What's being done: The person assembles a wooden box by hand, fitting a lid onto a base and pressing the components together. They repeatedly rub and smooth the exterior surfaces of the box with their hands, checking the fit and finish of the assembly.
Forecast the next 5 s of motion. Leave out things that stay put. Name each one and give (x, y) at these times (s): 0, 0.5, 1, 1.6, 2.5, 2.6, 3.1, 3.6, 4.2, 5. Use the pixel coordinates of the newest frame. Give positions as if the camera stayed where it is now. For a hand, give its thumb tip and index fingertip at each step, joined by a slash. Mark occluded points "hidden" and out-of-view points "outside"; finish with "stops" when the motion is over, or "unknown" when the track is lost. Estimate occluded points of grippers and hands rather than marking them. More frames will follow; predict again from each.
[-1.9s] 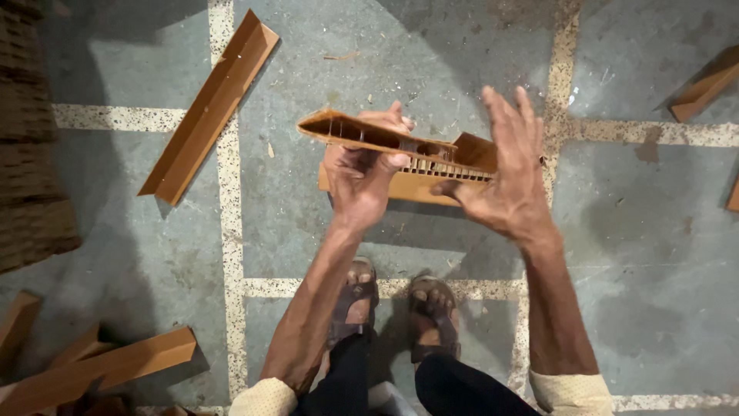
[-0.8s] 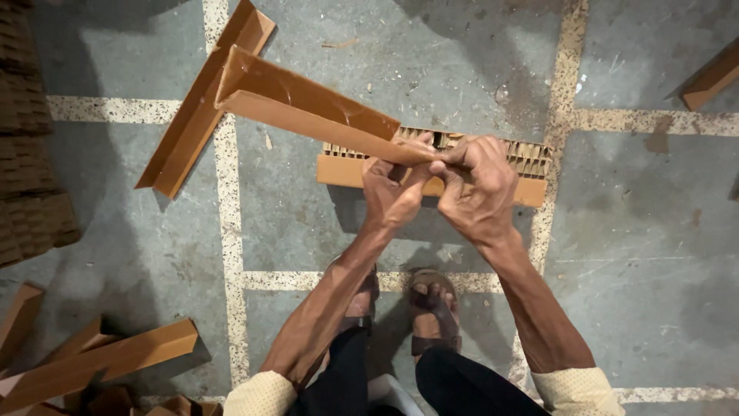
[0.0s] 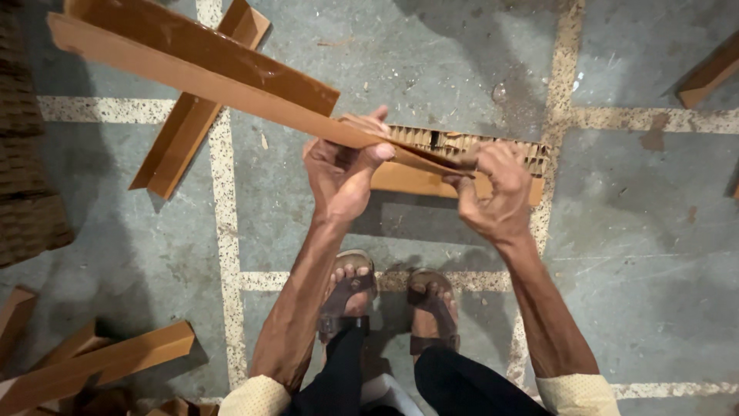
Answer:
notched brown cardboard angle strip: (312, 116) (291, 113) (290, 116) (301, 116) (329, 139) (349, 138) (360, 148) (542, 72) (433, 82) (453, 90)
left hand: (391, 143)/(381, 140) (369, 135)/(364, 129) (349, 133)/(345, 122) (360, 133)/(357, 126) (418, 184)/(413, 162) (425, 188)/(423, 165) (427, 182)/(431, 162) (487, 147)/(457, 85) (398, 128)/(386, 77) (408, 125)/(402, 75)
right hand: (463, 173)/(457, 170) (471, 168)/(477, 163) (476, 176)/(488, 148) (485, 171)/(488, 156) (451, 197)/(481, 98) (418, 209)/(442, 109) (427, 181)/(427, 162) (549, 85)/(545, 76) (492, 186)/(528, 154) (495, 192)/(517, 167)

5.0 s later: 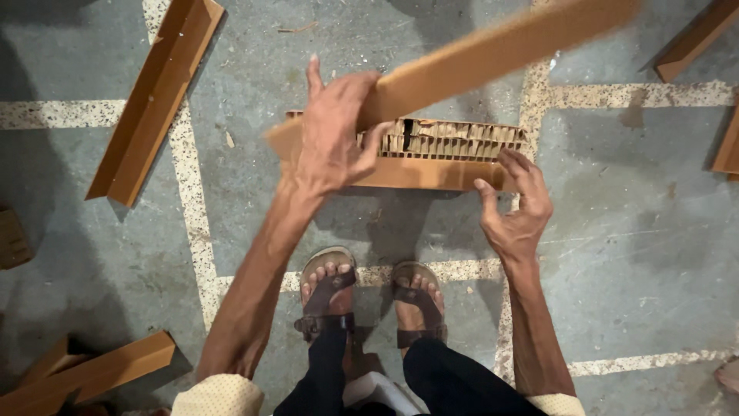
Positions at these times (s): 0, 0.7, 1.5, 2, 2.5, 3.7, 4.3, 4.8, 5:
notched brown cardboard angle strip: (433, 79) (367, 134) (415, 134) (412, 132) (412, 122) (410, 125) (408, 135) (411, 150) (410, 168)
left hand: (389, 117)/(379, 66) (398, 132)/(381, 117) (479, 179)/(468, 170) (277, 88)/(286, 93) (290, 87)/(294, 103) (294, 95)/(263, 74) (294, 107)/(265, 76) (286, 141)/(252, 105) (291, 164)/(251, 115)
right hand: (481, 181)/(501, 155) (474, 194)/(506, 160) (532, 158)/(537, 155) (539, 143)/(537, 153) (545, 119)/(544, 125) (529, 122)/(535, 113) (525, 126)/(537, 115) (529, 149)/(534, 134) (526, 169)/(543, 135)

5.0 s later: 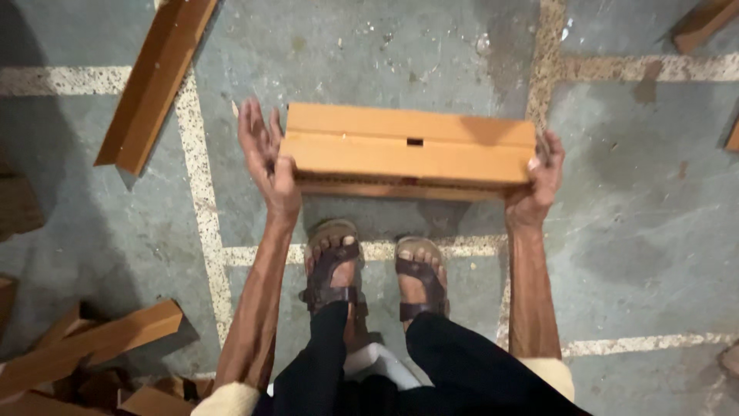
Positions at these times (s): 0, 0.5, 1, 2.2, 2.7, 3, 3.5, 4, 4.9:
notched brown cardboard angle strip: (410, 161) (407, 153) (405, 155) (399, 156) (402, 155) (403, 160) (399, 162) (398, 158) (397, 150)
honeycomb cardboard block with brown edging: (410, 148) (407, 134) (406, 135) (402, 137) (405, 136) (405, 141) (400, 143) (403, 140) (399, 130)
left hand: (285, 154)/(243, 101) (334, 138)/(303, 94) (400, 127)/(383, 100) (392, 107)/(381, 103) (291, 67)/(277, 71) (269, 62)/(282, 93) (278, 63)/(277, 92) (277, 65)/(277, 90) (370, 120)/(346, 88)
right hand: (531, 164)/(550, 128) (501, 131)/(544, 93) (432, 122)/(436, 104) (431, 100)/(439, 104) (528, 87)/(525, 85) (547, 92)/(558, 74) (422, 103)/(442, 67) (542, 97)/(577, 71) (441, 128)/(466, 99)

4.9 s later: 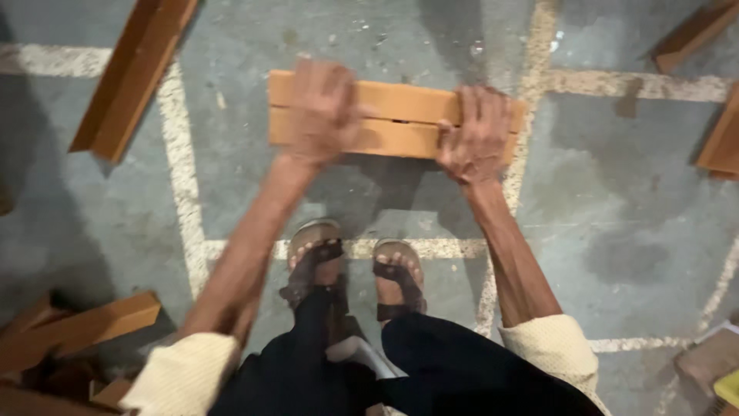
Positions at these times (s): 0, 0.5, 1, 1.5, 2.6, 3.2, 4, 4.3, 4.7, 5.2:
notched brown cardboard angle strip: (395, 138) (401, 144) (387, 147) (390, 147) (388, 147) (383, 147) (394, 150) stops
honeycomb cardboard block with brown edging: (397, 118) (400, 124) (389, 129) (391, 129) (391, 128) (385, 126) (396, 129) stops
left hand: (369, 105)/(347, 72) (395, 103)/(370, 93) (383, 106)/(373, 96) (379, 104)/(370, 99) (370, 105)/(368, 99) (372, 109)/(368, 95) (384, 78)/(353, 65) (360, 70)/(328, 59) (323, 54)/(292, 52) (281, 40)/(276, 53)
right hand: (439, 118)/(463, 90) (436, 114)/(455, 95) (409, 98)/(415, 80) (465, 87)/(496, 65) (474, 86)/(503, 51) (393, 83)/(413, 50) (410, 82)/(412, 85) stops

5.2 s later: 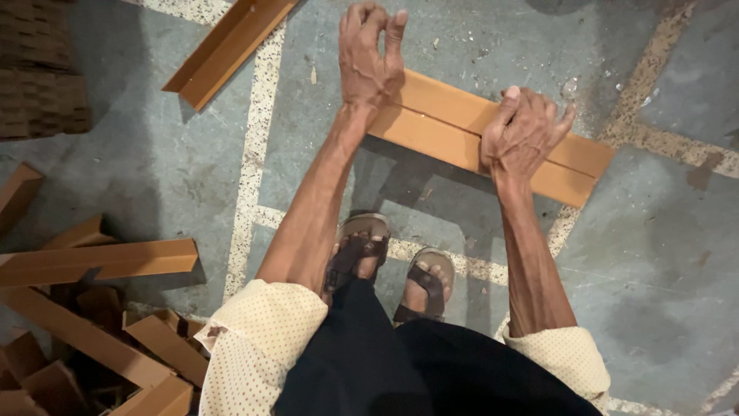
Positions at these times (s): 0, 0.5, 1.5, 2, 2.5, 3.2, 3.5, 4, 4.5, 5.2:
notched brown cardboard angle strip: (471, 150) (473, 149) (471, 148) (469, 149) (468, 150) (488, 154) (462, 149) (487, 153) (462, 151) (467, 148)
honeycomb cardboard block with brown edging: (478, 132) (481, 131) (480, 129) (477, 131) (476, 132) (497, 136) (472, 131) (497, 134) (469, 134) (475, 131)
left hand: (404, 17)/(388, 29) (380, 7)/(385, 31) (517, 90)/(498, 47) (420, 29)/(393, 22) (414, 19)/(388, 32) (412, 17)/(391, 32) (415, 17)/(389, 36) (415, 12)/(391, 31) (415, 21)/(391, 37) (417, 19)/(391, 39)
right hand: (515, 89)/(502, 97) (514, 90)/(503, 99) (504, 86)/(501, 94) (508, 83)/(496, 99) (614, 113)/(635, 95) (428, 92)/(463, 46) (561, 113)/(614, 90) (441, 86)/(469, 43) (579, 125)/(631, 108) (582, 127)/(621, 102)

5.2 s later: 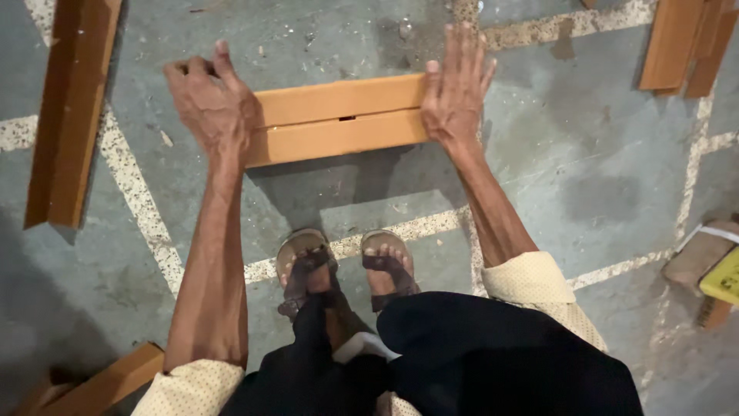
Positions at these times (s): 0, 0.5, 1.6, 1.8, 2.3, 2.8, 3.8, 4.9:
left hand: (220, 47)/(215, 74) (210, 43)/(215, 76) (200, 42)/(209, 77) (199, 43)/(210, 78) (195, 42)/(206, 81) (195, 45)/(209, 82) (191, 45)/(207, 89) (191, 44)/(203, 82)
right hand: (431, 64)/(451, 25) (474, 53)/(486, 35) (484, 50)/(455, 71) (483, 50)/(455, 71) (485, 51)/(454, 74) stops

